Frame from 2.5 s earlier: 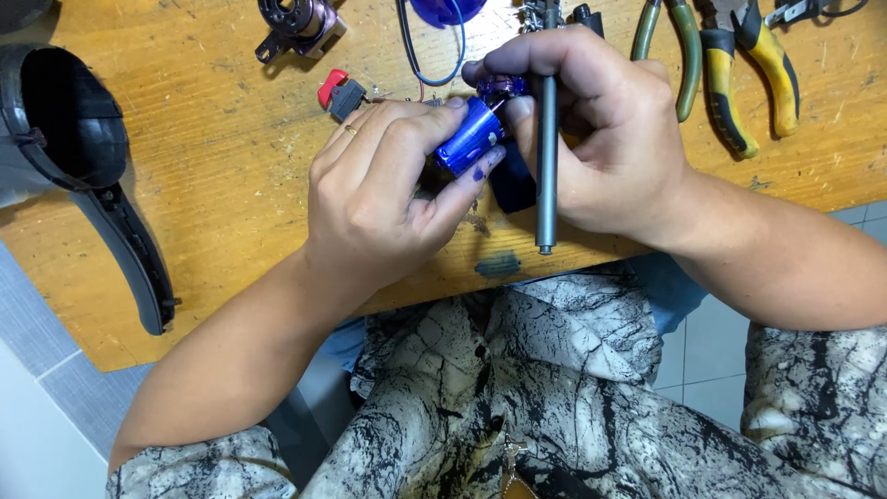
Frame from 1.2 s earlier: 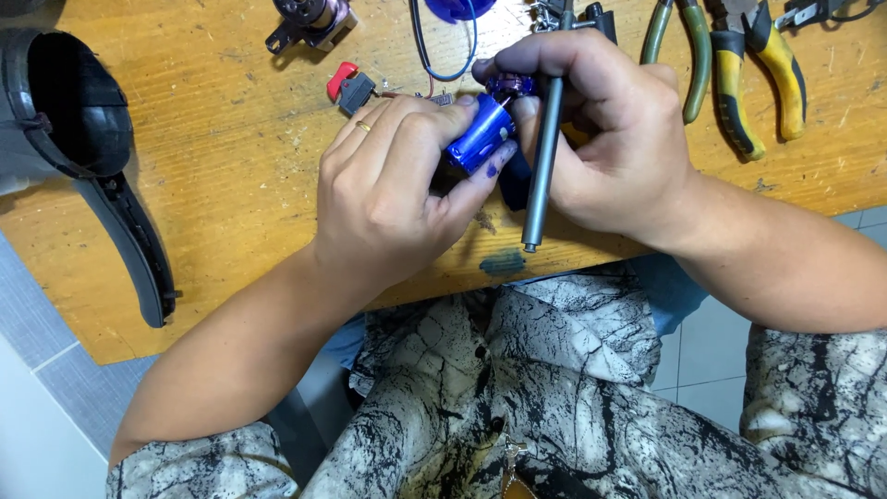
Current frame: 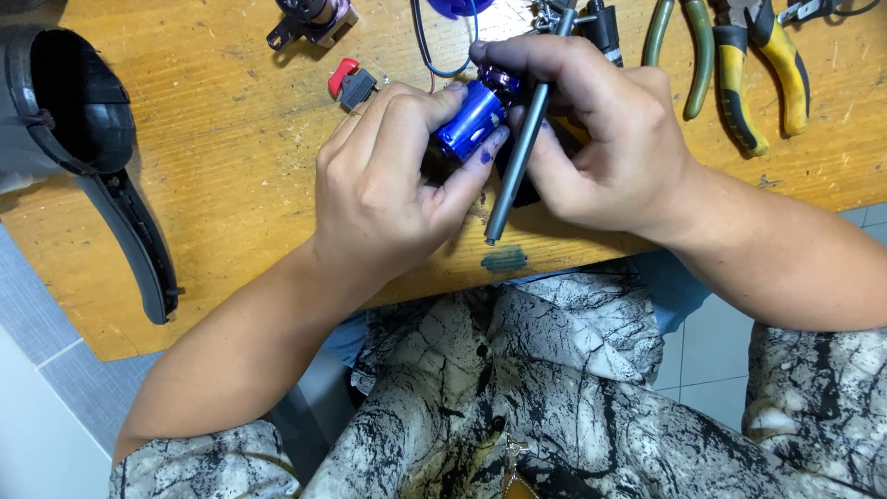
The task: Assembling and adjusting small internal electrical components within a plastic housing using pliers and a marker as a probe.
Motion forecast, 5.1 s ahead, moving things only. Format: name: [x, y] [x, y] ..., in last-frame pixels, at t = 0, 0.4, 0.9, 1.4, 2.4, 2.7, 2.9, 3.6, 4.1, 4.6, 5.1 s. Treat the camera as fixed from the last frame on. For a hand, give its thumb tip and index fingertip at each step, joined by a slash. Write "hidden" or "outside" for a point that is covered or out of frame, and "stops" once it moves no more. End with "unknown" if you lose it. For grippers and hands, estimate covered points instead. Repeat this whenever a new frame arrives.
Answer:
blue cylindrical motor body: [470, 122] [459, 107] [453, 103] [457, 122] [430, 153] [432, 159] [425, 156] [439, 168] [449, 186] [451, 187] [451, 179]
round purple motor end cap: [500, 82] [499, 72] [502, 82] [501, 109] [507, 112] [498, 115] [486, 108] [488, 118] [490, 112] [489, 122] [490, 127]
grey pen-style precision screwdriver: [529, 128] [544, 118] [551, 116] [560, 125] [647, 113] [647, 102] [693, 142] [674, 174] [671, 171] [662, 178] [660, 179]
left hand: [493, 134]/[453, 106] [483, 129]/[441, 86] [475, 129]/[449, 76] [486, 150]/[476, 86] [504, 158]/[481, 65] [497, 150]/[472, 85] [492, 141]/[455, 88] [495, 151]/[452, 108] [494, 136]/[494, 123] [492, 139]/[483, 127] [483, 136]/[475, 131]
right hand: [524, 109]/[496, 51] [527, 93]/[513, 39] [520, 98]/[518, 50] [523, 110]/[513, 77] [546, 107]/[500, 65] [583, 86]/[523, 29] [599, 128]/[584, 81] [562, 147]/[558, 133] [553, 135]/[558, 133] [545, 142]/[552, 136] [537, 145]/[548, 142]

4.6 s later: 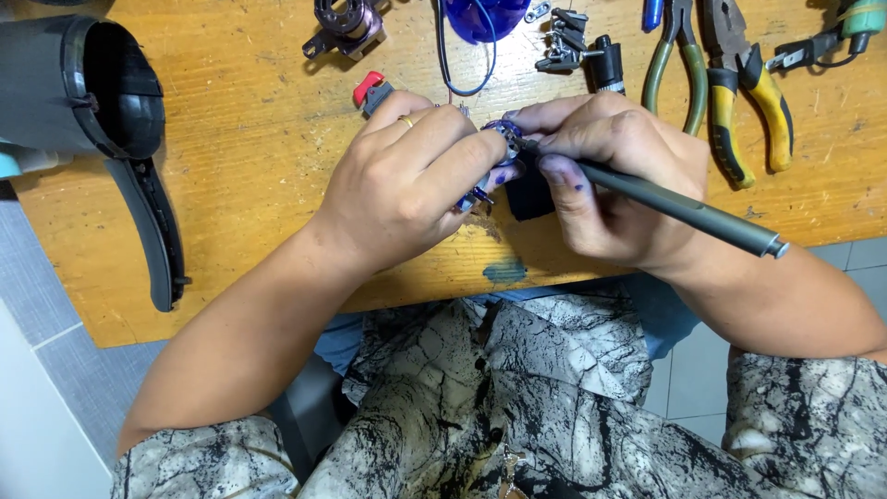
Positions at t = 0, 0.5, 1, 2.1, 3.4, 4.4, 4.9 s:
blue cylindrical motor body: [464, 195] [464, 189] [468, 187] [437, 172] [564, 41] [502, 100] [495, 112]
round purple motor end cap: [503, 139] [503, 144] [505, 154] [472, 142] [442, 115] [443, 111] [448, 105]
grey pen-style precision screwdriver: [657, 198] [655, 199] [634, 198] [557, 135] [567, 127] [567, 127] hidden
left hand: [505, 154]/[496, 144] [496, 152]/[489, 146] [474, 171]/[476, 153] [473, 161]/[457, 143] [451, 136]/[430, 115] [449, 125]/[430, 112] [439, 126]/[433, 126]
right hand: [553, 160]/[559, 155] [546, 161]/[555, 161] [530, 162]/[537, 166] [561, 135]/[529, 95] [631, 12]/outside [490, 135]/[510, 49] [477, 134]/[461, 99]

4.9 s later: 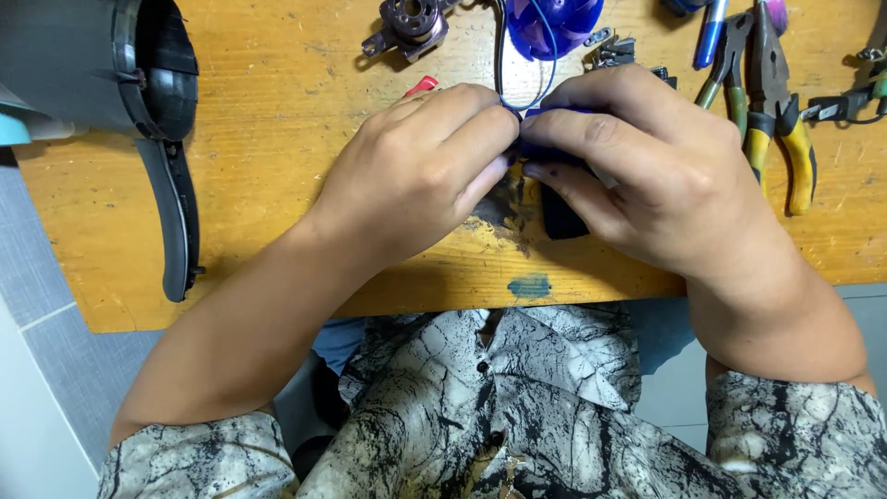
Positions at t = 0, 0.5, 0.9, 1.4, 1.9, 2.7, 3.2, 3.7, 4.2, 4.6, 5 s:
blue cylindrical motor body: [561, 136] [560, 138] [551, 135] [543, 142] [537, 140] [537, 138] [568, 116] [594, 104] [589, 89] [570, 100] [559, 114]
round purple motor end cap: [511, 122] [511, 126] [508, 118] [503, 135] [501, 132] [495, 132] [524, 107] [537, 96] [536, 89] [536, 123] [536, 122]
left hand: [497, 142]/[494, 142] [497, 144]/[489, 151] [493, 139]/[485, 145] [493, 150]/[475, 145] [491, 147]/[470, 141] [485, 150]/[482, 114] [501, 132]/[528, 73] [521, 133]/[532, 48] [528, 127]/[542, 44] [531, 146]/[556, 66] [539, 155]/[566, 78]
right hand: [538, 155]/[530, 120] [531, 154]/[530, 128] [534, 141]/[529, 115] [521, 156]/[528, 125] [528, 139]/[525, 115] [520, 140]/[523, 105] [546, 119]/[555, 84] [563, 129]/[581, 60] [579, 121]/[616, 41] [563, 134]/[596, 53] [564, 148]/[569, 88]

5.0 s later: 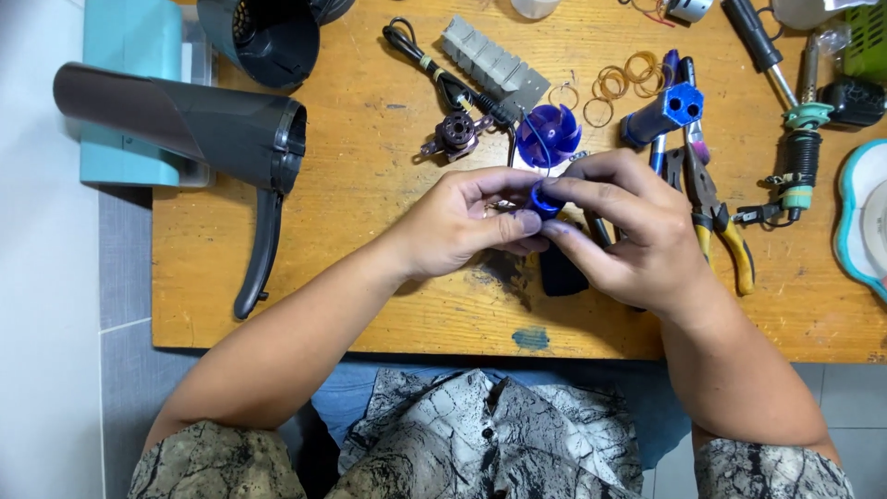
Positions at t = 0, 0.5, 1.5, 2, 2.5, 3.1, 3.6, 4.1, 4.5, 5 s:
blue cylindrical motor body: [546, 198] [529, 172] [529, 185] [525, 176] [525, 181] [524, 171] [519, 171] [521, 176] stops
grey pen-style precision screwdriver: [599, 229] [599, 229] [599, 229] [599, 229] [588, 194] [670, 198] [700, 211] [682, 213] [683, 222] [673, 242]
left hand: [533, 223]/[552, 179] [520, 191]/[542, 157] [521, 197]/[540, 175] [521, 189]/[533, 161] [525, 188]/[535, 158] [521, 189]/[528, 147] [517, 191]/[522, 161] [524, 202]/[521, 169] [531, 211]/[526, 174] [527, 204]/[522, 152]
right hand: [550, 220]/[552, 181] [615, 184]/[612, 161] [608, 256]/[616, 223] [615, 233]/[626, 218] [583, 209]/[593, 186] [672, 160]/[661, 126] [606, 199]/[593, 185] [612, 216]/[594, 201] [617, 221]/[593, 219] [615, 234]/[591, 223]

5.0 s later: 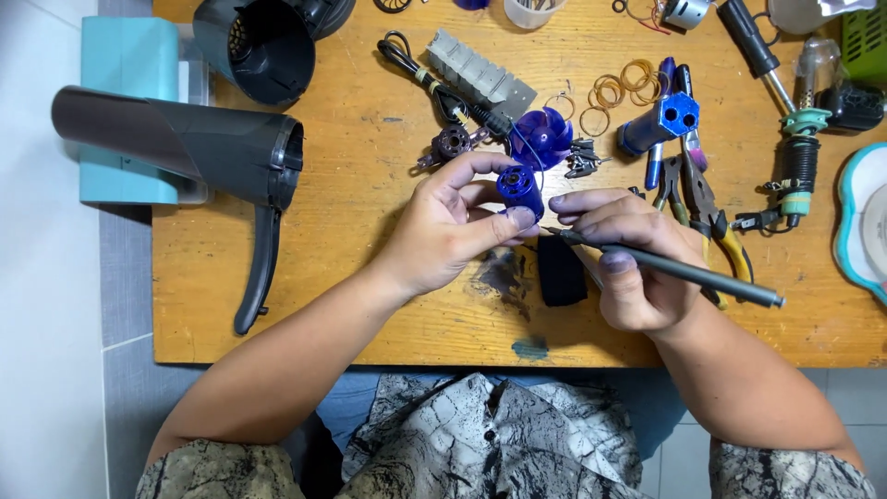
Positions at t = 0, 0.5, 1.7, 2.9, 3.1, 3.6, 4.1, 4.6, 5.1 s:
grey pen-style precision screwdriver: [668, 268] [657, 271] [690, 267] [652, 254] [647, 254] [652, 242] [645, 246] [638, 254] [647, 248]
left hand: [524, 219]/[517, 165] [521, 216]/[519, 171] [517, 221]/[533, 180] [527, 227]/[540, 172] [531, 227]/[538, 173] [533, 226]/[540, 168] [537, 236]/[541, 170] [536, 234]/[541, 179] [505, 206]/[515, 162]
right hand: [612, 250]/[587, 238] [603, 253]/[581, 240] [644, 255]/[612, 232] [598, 239]/[576, 231] [595, 238]/[573, 230] [596, 228]/[574, 221] [587, 225]/[570, 220] [577, 230]/[566, 223] [619, 231]/[596, 212]

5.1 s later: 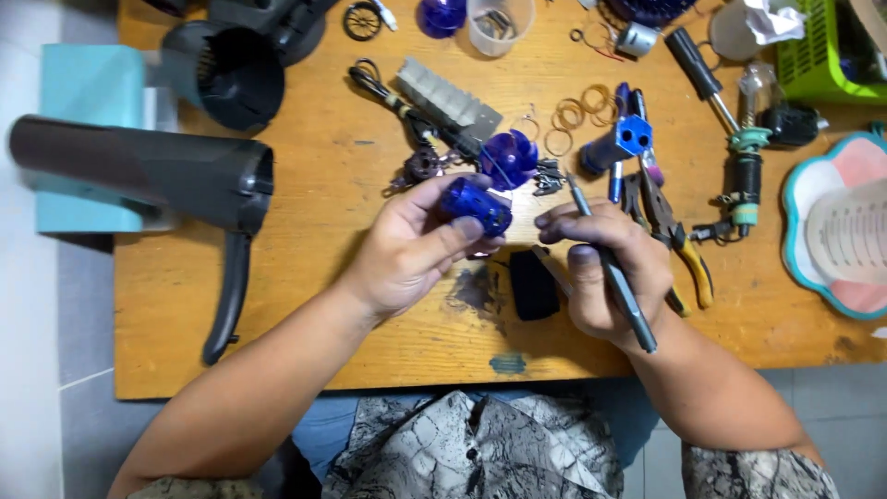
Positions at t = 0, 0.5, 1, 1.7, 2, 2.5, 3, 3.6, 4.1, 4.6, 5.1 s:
blue cylindrical motor body: [474, 207] [484, 228] [486, 254] [490, 283] [484, 272] [477, 250] [473, 235] [478, 247] [476, 237] [477, 234] [482, 249]
round purple motor end cap: [500, 222] [512, 234] [513, 231] [509, 257] [505, 247] [509, 244] [503, 230] stops
grey pen-style precision screwdriver: [611, 263] [645, 293] [608, 320] [599, 351] [612, 330] [622, 327] [564, 336] [539, 360] [521, 349] [539, 343] [624, 316]
left hand: [476, 225]/[485, 182] [495, 253]/[499, 200] [499, 276]/[498, 232] [508, 303]/[493, 270] [500, 298]/[483, 252] [492, 278]/[469, 233] [490, 262]/[460, 222] [494, 278]/[463, 232] [494, 262]/[464, 227] [493, 257]/[465, 223] [500, 279]/[473, 234]
right hand: [585, 247]/[563, 229] [589, 282]/[558, 251] [545, 292]/[533, 269] [535, 317]/[531, 288] [547, 299]/[535, 279] [559, 300]/[541, 276] [510, 298]/[506, 270] [504, 307]/[507, 286] [510, 290]/[492, 270] [508, 290]/[497, 269] [565, 289]/[546, 269]

